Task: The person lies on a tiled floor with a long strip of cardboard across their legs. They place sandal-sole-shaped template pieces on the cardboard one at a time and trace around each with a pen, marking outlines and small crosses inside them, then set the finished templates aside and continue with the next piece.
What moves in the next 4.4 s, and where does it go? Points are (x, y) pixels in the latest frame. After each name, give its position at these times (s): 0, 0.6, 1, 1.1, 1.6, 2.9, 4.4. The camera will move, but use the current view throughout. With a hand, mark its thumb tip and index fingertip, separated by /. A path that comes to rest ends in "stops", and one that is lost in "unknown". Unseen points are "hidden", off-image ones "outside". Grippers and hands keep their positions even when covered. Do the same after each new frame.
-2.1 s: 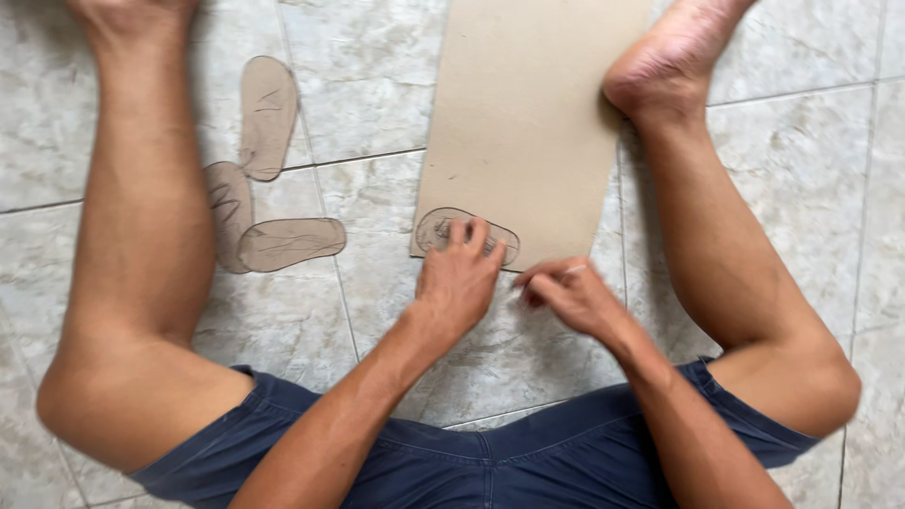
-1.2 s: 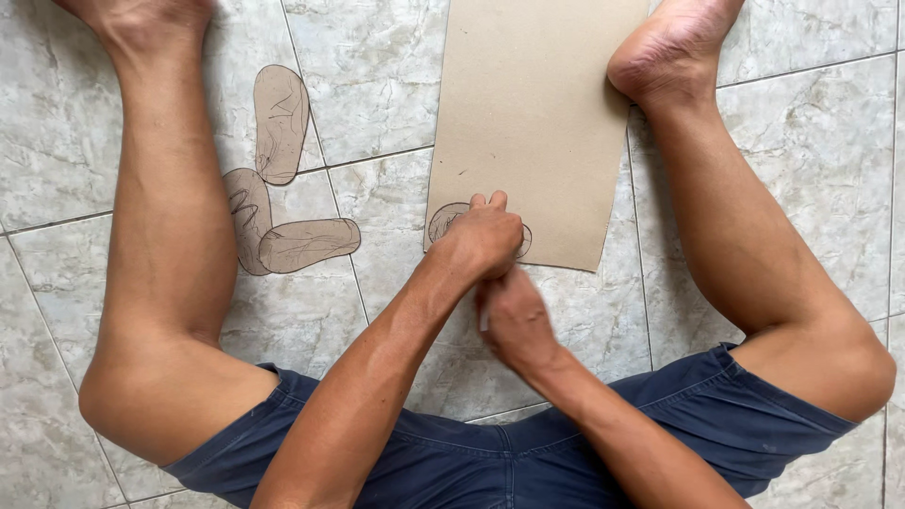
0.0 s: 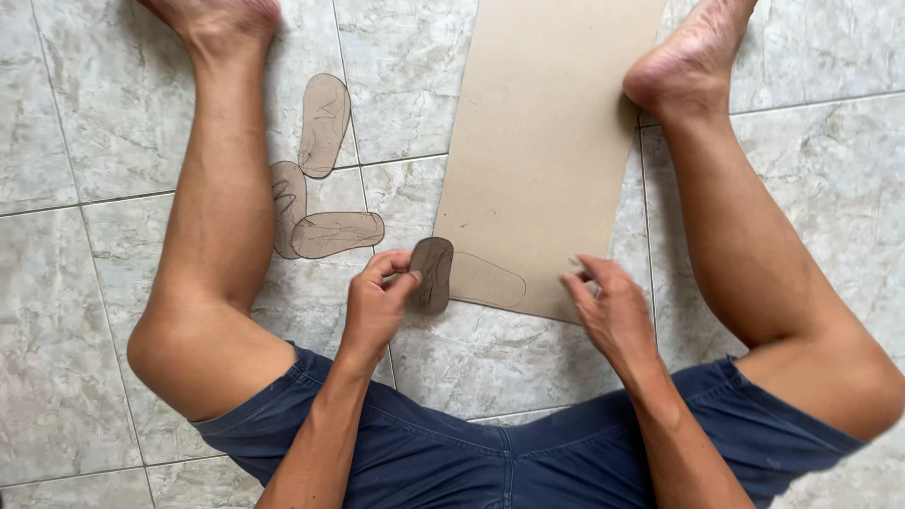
sole-shaped cardboard template marked S: (430, 276) (489, 240) (489, 240) (487, 240) (487, 241) (485, 238) (494, 249)
thin white pen: hidden (549, 245) hidden hidden hidden (525, 213) (562, 255)
left hand: (422, 274)/(427, 264) (452, 251)/(440, 223) (453, 251)/(443, 225) (452, 250)/(442, 223) (460, 248)/(457, 227) (498, 286)/(512, 249) (481, 242)/(491, 234)
right hand: (561, 284)/(573, 262) (526, 252)/(538, 239) (521, 267)/(537, 240) (520, 268)/(536, 240) (521, 271)/(535, 244) (510, 215)/(506, 221) (558, 248)/(545, 235)

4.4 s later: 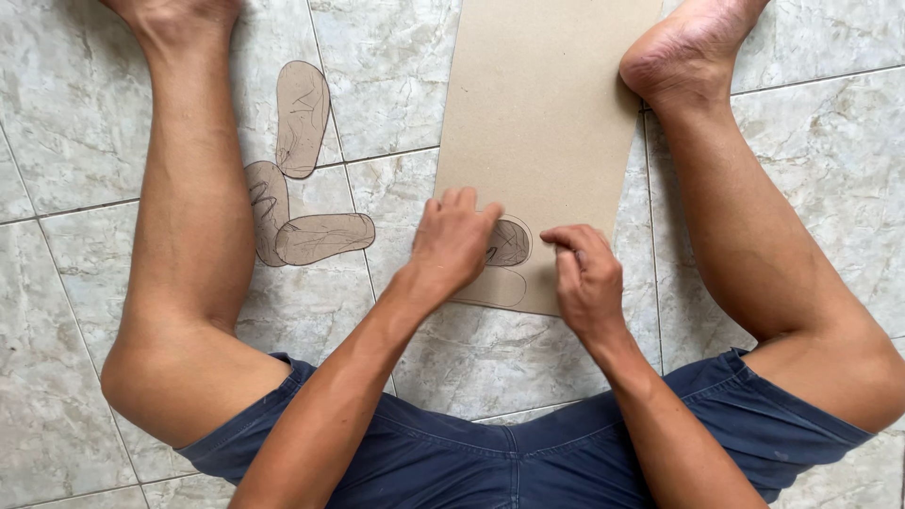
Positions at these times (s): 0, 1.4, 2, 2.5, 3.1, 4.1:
sole-shaped cardboard template marked S: (491, 242) (489, 190) stops
thin white pen: (563, 249) hidden (598, 154) (438, 155) (577, 207) (520, 253)
left hand: (477, 235)/(487, 226) (456, 212)/(439, 185) (509, 245)/(515, 205) (515, 244)/(525, 207) (511, 236)/(518, 203) (507, 214)/(515, 212)
right hand: (558, 242)/(544, 228) (525, 219)/(543, 190) (574, 159)/(567, 167) (444, 173)/(460, 190) (551, 211)/(535, 209) (522, 243)/(517, 229)

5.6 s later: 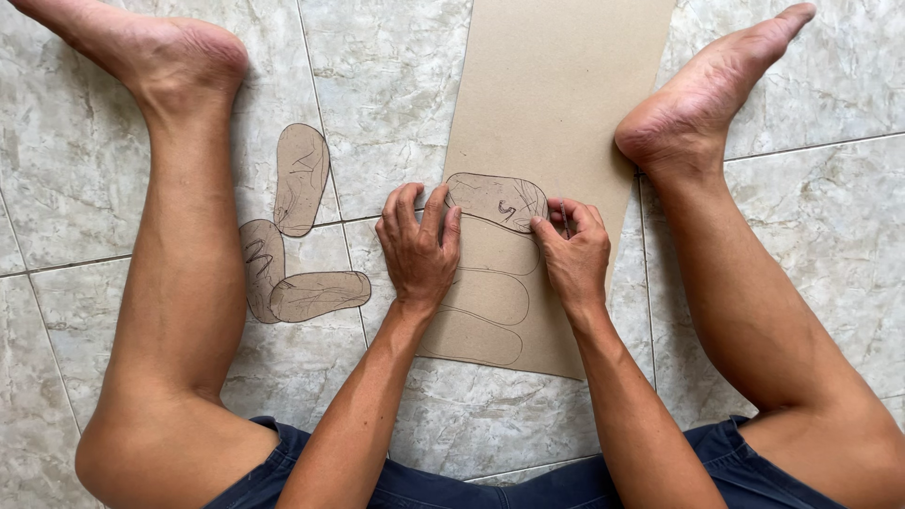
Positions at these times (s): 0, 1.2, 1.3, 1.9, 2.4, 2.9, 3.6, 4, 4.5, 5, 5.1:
sole-shaped cardboard template marked S: (496, 199) (496, 204) (495, 204) (493, 200) (496, 198) (491, 200) (458, 292) (443, 342) (491, 264) stops
thin white pen: hidden (439, 153) (432, 158) (545, 289) (560, 278) (577, 265) (612, 272) (577, 312) (553, 272) stops
long cardboard strip: (544, 180) (544, 180) (544, 180) (544, 180) (544, 180) (544, 180) (541, 201) (539, 235) (534, 248) stops
left hand: (459, 212)/(445, 188) (514, 255)/(528, 213) (512, 253)/(530, 209) (513, 244)/(517, 232) (516, 234)/(519, 231) (498, 213)/(514, 201) (447, 285)/(433, 295) (434, 348)/(430, 344) (448, 285)/(432, 255) (457, 291)/(440, 264) (458, 293)/(440, 264)
right hand: (533, 219)/(546, 204) (451, 173)/(466, 190) (449, 169)/(469, 186) (516, 279)/(500, 277) (442, 251)/(447, 217) (568, 239)/(572, 221) (584, 283)/(600, 264) (574, 325)/(588, 330) (521, 274)/(528, 263) (520, 292)/(537, 261) (521, 292)/(536, 261)

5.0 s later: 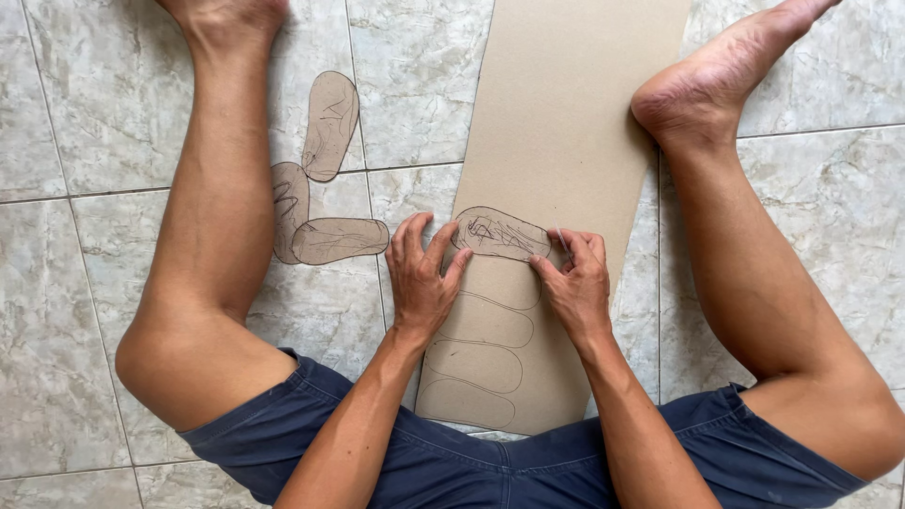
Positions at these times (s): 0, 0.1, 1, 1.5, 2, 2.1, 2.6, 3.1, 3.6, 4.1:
sole-shaped cardboard template marked S: (502, 235) (501, 235) (500, 233) (495, 241) (497, 233) (498, 233) (503, 233) (501, 236) (497, 248) (515, 192)
thin white pen: (564, 243) (563, 243) (559, 242) (463, 201) (520, 202) (557, 227) (526, 271) (498, 313) hidden hidden
left hand: (470, 255)/(456, 226) (471, 256)/(455, 227) (519, 289)/(520, 248) (520, 293)/(528, 255) (515, 292)/(530, 246) (514, 288)/(530, 245) (525, 277)/(526, 274) (513, 252)/(526, 255) (493, 250)/(509, 239) (469, 203)/(455, 176)
right hand: (532, 260)/(550, 232) (533, 260)/(550, 231) (547, 239)/(555, 233) (464, 218)/(466, 233) (514, 206)/(515, 220) (550, 225)/(543, 226) (461, 307)/(454, 265) (507, 296)/(503, 281) (575, 249)/(555, 237) (550, 202)/(563, 187)

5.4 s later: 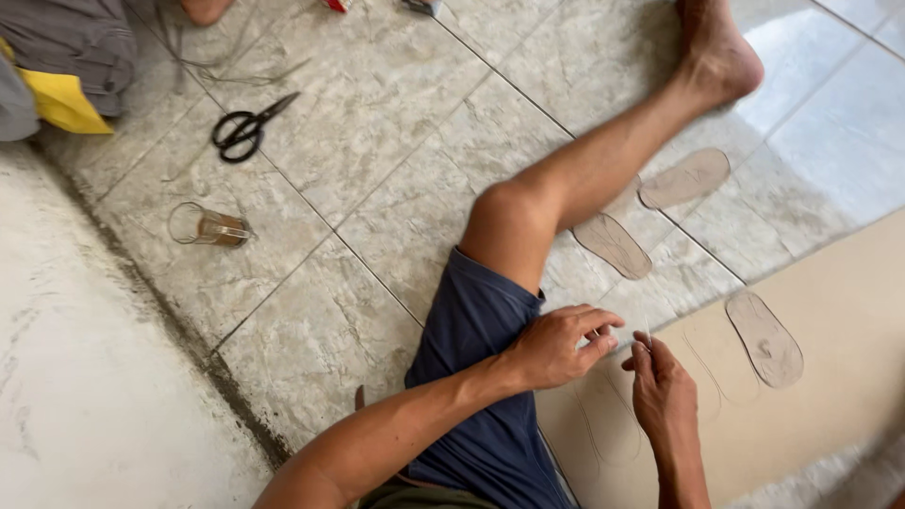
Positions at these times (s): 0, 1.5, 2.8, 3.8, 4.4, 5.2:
thin white pen: (649, 342) outside outside (661, 408) (522, 299) (338, 301)
black smartphone: hidden hidden outside outside (595, 375) (449, 291)
left hand: (614, 344)/(618, 325) outside outside (699, 437)/(688, 456) (551, 306)/(569, 316) (399, 253)/(412, 257)
right hand: (632, 343)/(629, 332) outside outside outside/(675, 463) (656, 382)/(557, 339) (546, 323)/(489, 306)

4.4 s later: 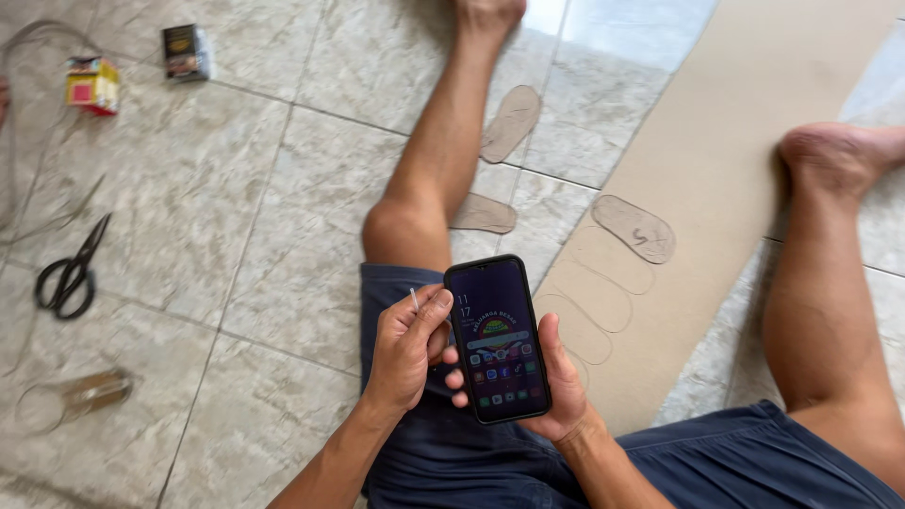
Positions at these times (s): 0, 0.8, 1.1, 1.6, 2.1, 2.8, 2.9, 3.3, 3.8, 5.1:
thin white pen: (416, 303) (254, 395) (205, 423) hidden hidden (710, 326) (721, 323) (721, 328) (747, 319) (629, 206)
black smartphone: (496, 339) (340, 332) (256, 395) (251, 428) (295, 368) hidden hidden hidden hidden hidden
left hand: (443, 295)/(466, 294) (285, 319)/(303, 315) (217, 366)/(231, 366) (218, 378)/(215, 393) (557, 302)/(555, 262) (615, 308)/(629, 265) (622, 317)/(639, 268) (625, 320)/(634, 266) (627, 319)/(635, 264) (633, 323)/(641, 267)
right hand: (560, 313)/(464, 321) (448, 312)/(398, 322) (525, 314)/(486, 313) (616, 320)/(581, 315) (540, 334)/(540, 304) (726, 320)/(697, 307) (735, 325)/(708, 308) (744, 324)/(710, 316) (763, 316)/(733, 298) (614, 208)/(597, 209)

